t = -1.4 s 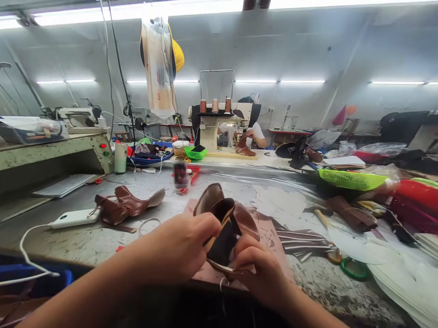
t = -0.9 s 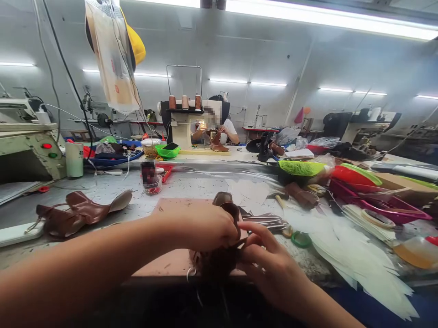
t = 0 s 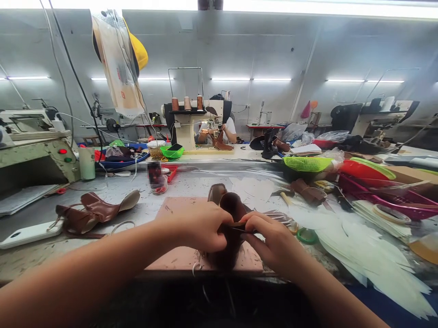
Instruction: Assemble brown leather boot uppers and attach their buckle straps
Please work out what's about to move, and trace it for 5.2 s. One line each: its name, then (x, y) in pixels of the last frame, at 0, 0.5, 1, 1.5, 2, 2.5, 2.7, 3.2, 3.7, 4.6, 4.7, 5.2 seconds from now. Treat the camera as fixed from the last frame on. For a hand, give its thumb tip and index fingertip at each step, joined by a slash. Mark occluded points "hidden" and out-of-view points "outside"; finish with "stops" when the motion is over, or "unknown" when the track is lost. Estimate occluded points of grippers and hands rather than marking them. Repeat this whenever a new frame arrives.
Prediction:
brown leather boot upper with black lining: (226, 232) (221, 232) (216, 237) (217, 238) (223, 237) (230, 243) (244, 249) (253, 255) (254, 260) (240, 266) (238, 266) (232, 267)
left hand: (218, 238)/(221, 239) (224, 233)/(226, 237) (213, 237)/(217, 237) (221, 228)/(218, 235) (223, 231)/(229, 232) (223, 236)/(228, 236) (233, 241)/(248, 226) (258, 261)/(256, 258) (246, 265)/(252, 261) (245, 252)/(236, 252) (244, 250)/(235, 252) (237, 246)/(241, 257)
right hand: (247, 232)/(250, 239) (240, 229)/(249, 234) (232, 235)/(229, 231) (237, 243)/(222, 243) (239, 233)/(242, 212) (251, 239)/(263, 232) (273, 253)/(271, 249) (278, 267)/(283, 270) (283, 266)/(297, 273) (271, 264)/(268, 261) (275, 267)/(262, 260) (266, 262)/(274, 253)

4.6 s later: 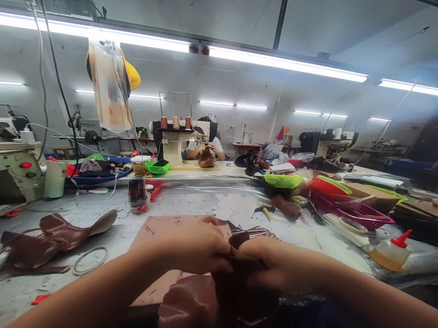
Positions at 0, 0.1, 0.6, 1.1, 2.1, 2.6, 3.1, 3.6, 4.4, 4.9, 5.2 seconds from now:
brown leather boot upper with black lining: (226, 290) (223, 291) (218, 293) (220, 287) (225, 256) (198, 262) (210, 242) (188, 268) (194, 258) (193, 253) (192, 250)
left hand: (230, 273)/(222, 274) (229, 272)/(221, 275) (222, 268)/(226, 280) (221, 254)/(207, 247) (213, 291)/(201, 298) (184, 228)/(182, 235) (185, 204)/(187, 206) (162, 260)/(172, 266) (181, 279)/(192, 263) (169, 282)/(178, 280) (169, 282)/(179, 279)
right hand: (256, 285)/(252, 281) (259, 288)/(246, 281) (251, 283)/(257, 272) (246, 262)/(256, 262) (222, 276)/(239, 292) (218, 210)/(216, 213) (208, 274)/(208, 268) (229, 238)/(226, 237) (221, 223)/(224, 225) (217, 248)/(211, 253) (199, 256)/(200, 252)

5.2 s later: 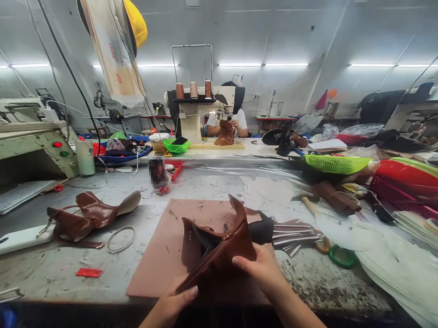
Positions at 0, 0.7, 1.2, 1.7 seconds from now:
left hand: (196, 285)/(206, 274) (194, 279)/(203, 267) (189, 267)/(200, 258) (189, 261)/(200, 256)
right hand: (230, 257)/(229, 247) (240, 262)/(234, 259) (235, 250)/(239, 258) (249, 253)/(243, 255)

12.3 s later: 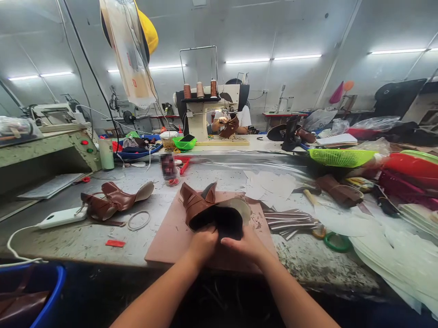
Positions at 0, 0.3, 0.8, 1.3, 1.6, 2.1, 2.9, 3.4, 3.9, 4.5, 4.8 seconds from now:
brown leather boot upper with black lining: (214, 211) (213, 213) (213, 214) (214, 215) (214, 215) (213, 213) (214, 213) (210, 211) (207, 212) stops
left hand: (214, 235)/(220, 231) (208, 232)/(211, 232) (210, 237)/(215, 229) (209, 237)/(210, 241) (208, 235)/(211, 240) (217, 264)/(218, 237) (231, 258)/(234, 240) unknown
right hand: (222, 240)/(225, 226) (217, 251)/(220, 221) (227, 232)/(225, 228) (227, 243)/(223, 230) (227, 245)/(223, 230) (233, 231)/(236, 233) (239, 228)/(235, 218) (213, 230)/(213, 224) (213, 250)/(210, 231) (237, 230)/(238, 232) (235, 227)/(239, 230)

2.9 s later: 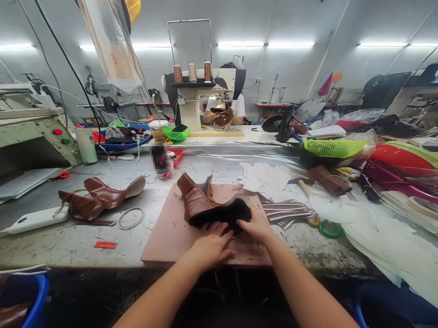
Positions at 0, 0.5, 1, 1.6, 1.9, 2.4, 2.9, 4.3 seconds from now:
brown leather boot upper with black lining: (212, 207) (209, 206) (206, 207) (202, 210) (204, 207) (203, 206) (219, 212) (217, 208)
right hand: (239, 221)/(233, 211) (213, 225)/(212, 219) (214, 247)/(210, 226) (236, 223)/(237, 225) (233, 220)/(238, 223) (227, 228)/(220, 228) (239, 207)/(232, 201) (222, 235)/(220, 229)

